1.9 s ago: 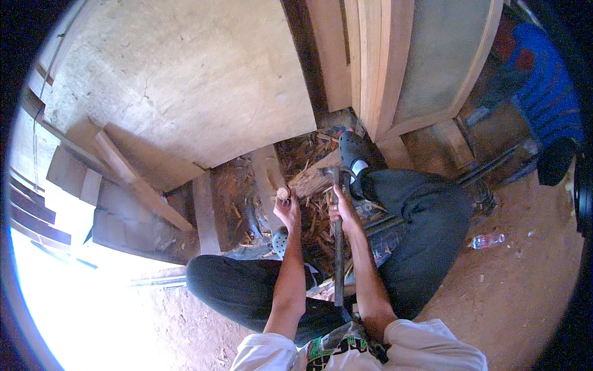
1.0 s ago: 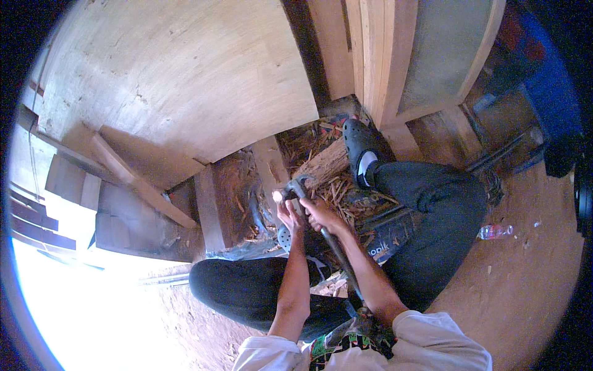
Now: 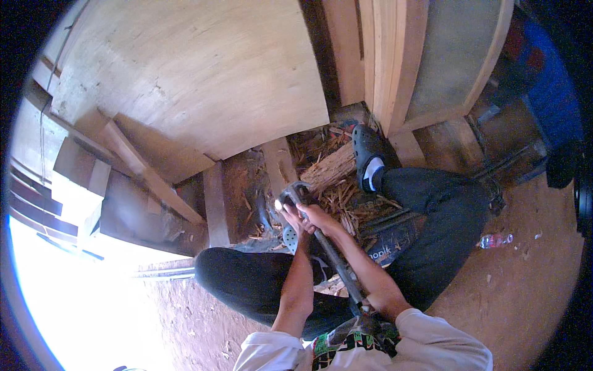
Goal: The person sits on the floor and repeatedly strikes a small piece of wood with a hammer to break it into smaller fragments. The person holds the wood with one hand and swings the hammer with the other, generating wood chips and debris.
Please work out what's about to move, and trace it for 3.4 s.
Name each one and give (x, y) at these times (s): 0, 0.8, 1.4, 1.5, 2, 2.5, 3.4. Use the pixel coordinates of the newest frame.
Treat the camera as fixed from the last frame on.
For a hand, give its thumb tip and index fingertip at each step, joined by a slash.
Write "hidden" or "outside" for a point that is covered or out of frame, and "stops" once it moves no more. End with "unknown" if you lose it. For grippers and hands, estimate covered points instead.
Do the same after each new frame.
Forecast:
claw hammer: (322, 237) (355, 210) (339, 222) (348, 215) (329, 227) (364, 209) (365, 209)
wooden-handled chisel: (281, 204) (298, 187) (304, 183) (305, 181) (296, 190) (288, 206) (292, 183)
left hand: (285, 204)/(286, 200) (308, 186)/(299, 183) (299, 188)/(308, 180) (299, 188)/(302, 179) (291, 194)/(296, 183) (291, 190)/(292, 192) (299, 170)/(299, 177)
right hand: (297, 203)/(301, 216) (354, 170)/(349, 184) (336, 183)/(334, 196) (352, 177)/(347, 189) (314, 191)/(314, 205) (362, 167)/(357, 182) (362, 167)/(358, 183)

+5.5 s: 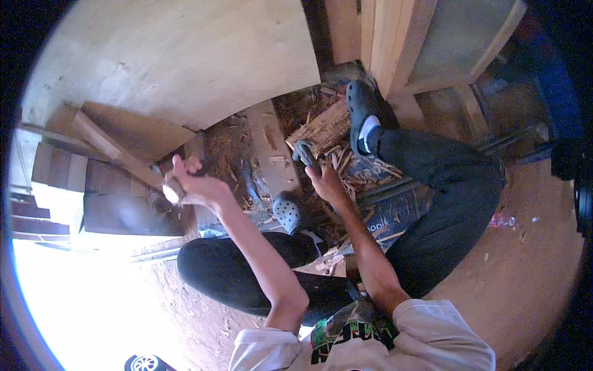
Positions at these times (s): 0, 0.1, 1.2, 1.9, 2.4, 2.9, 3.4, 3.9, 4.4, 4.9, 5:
claw hammer: (313, 165) (311, 162) (376, 100) (389, 103) (404, 130) (415, 158) (415, 169) (397, 170) stops
wooden-handled chisel: (178, 187) (175, 194) (214, 189) (232, 187) (250, 56) (349, 70) (327, 98) (320, 109) (326, 105) (332, 111) (336, 110)
rough wood block: (322, 128) (322, 128) (323, 130) (344, 133) stops
left hand: (177, 160)/(183, 173) (175, 169)/(180, 181) (204, 166)/(206, 180) (236, 169)/(237, 182) (290, 25)/(272, 24) (380, 64)/(366, 67) (337, 88)/(337, 94) (329, 98)/(327, 107) (339, 97)/(333, 104) (351, 109)/(342, 108) (352, 107)/(345, 112)
right hand: (309, 171)/(321, 164) (308, 168)/(317, 160) (341, 104)/(350, 91) (363, 105)/(378, 103) (400, 142)/(401, 143) (409, 172)/(412, 168) (413, 180)/(414, 184) (396, 179)/(397, 181) stops

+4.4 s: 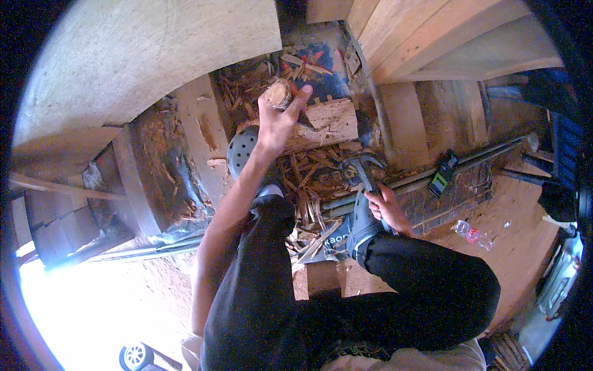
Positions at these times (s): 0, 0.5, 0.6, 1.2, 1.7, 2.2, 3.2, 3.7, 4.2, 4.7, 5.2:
claw hammer: (371, 184) (375, 183) (374, 182) (497, 170) (476, 145) (420, 147) (381, 179) (378, 182) (384, 166) (414, 141) (402, 128)
wooden-handled chisel: (287, 102) (296, 107) (303, 106) (339, 125) (348, 118) (324, 90) (284, 107) (294, 109) (298, 110) (312, 111) (315, 111)
left hand: (310, 90)/(299, 101) (326, 108)/(313, 103) (328, 106)/(317, 111) (352, 132)/(354, 121) (355, 130)/(356, 116) (344, 84)/(341, 81) (292, 88)/(274, 89) (312, 106)/(301, 106) (315, 111)/(300, 96) (327, 117)/(319, 113) (332, 116)/(321, 108)
right hand: (367, 196)/(367, 192) (370, 193)/(372, 199) (369, 193)/(370, 198) (469, 202)/(466, 190) (464, 171)/(465, 171) (413, 166)/(416, 174) (373, 194)/(381, 196) (372, 194)/(377, 199) (375, 182)/(382, 181) (405, 153)/(403, 155) (395, 145)/(397, 134)

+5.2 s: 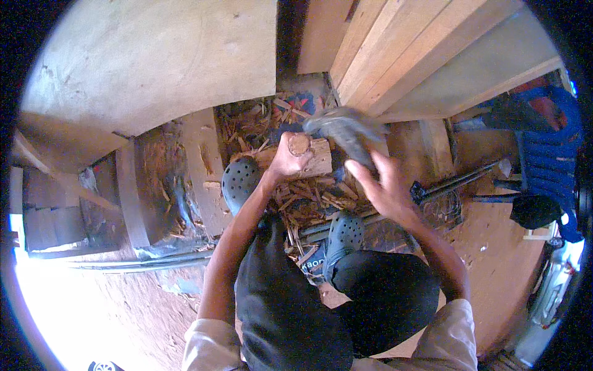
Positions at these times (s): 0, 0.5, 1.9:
claw hammer: (359, 153) (357, 159) (336, 172)
left hand: (311, 151)/(303, 145) (310, 148)/(302, 146) (229, 211)/(224, 190)
right hand: (353, 165)/(356, 159) (348, 164)/(351, 162) (332, 178)/(342, 159)

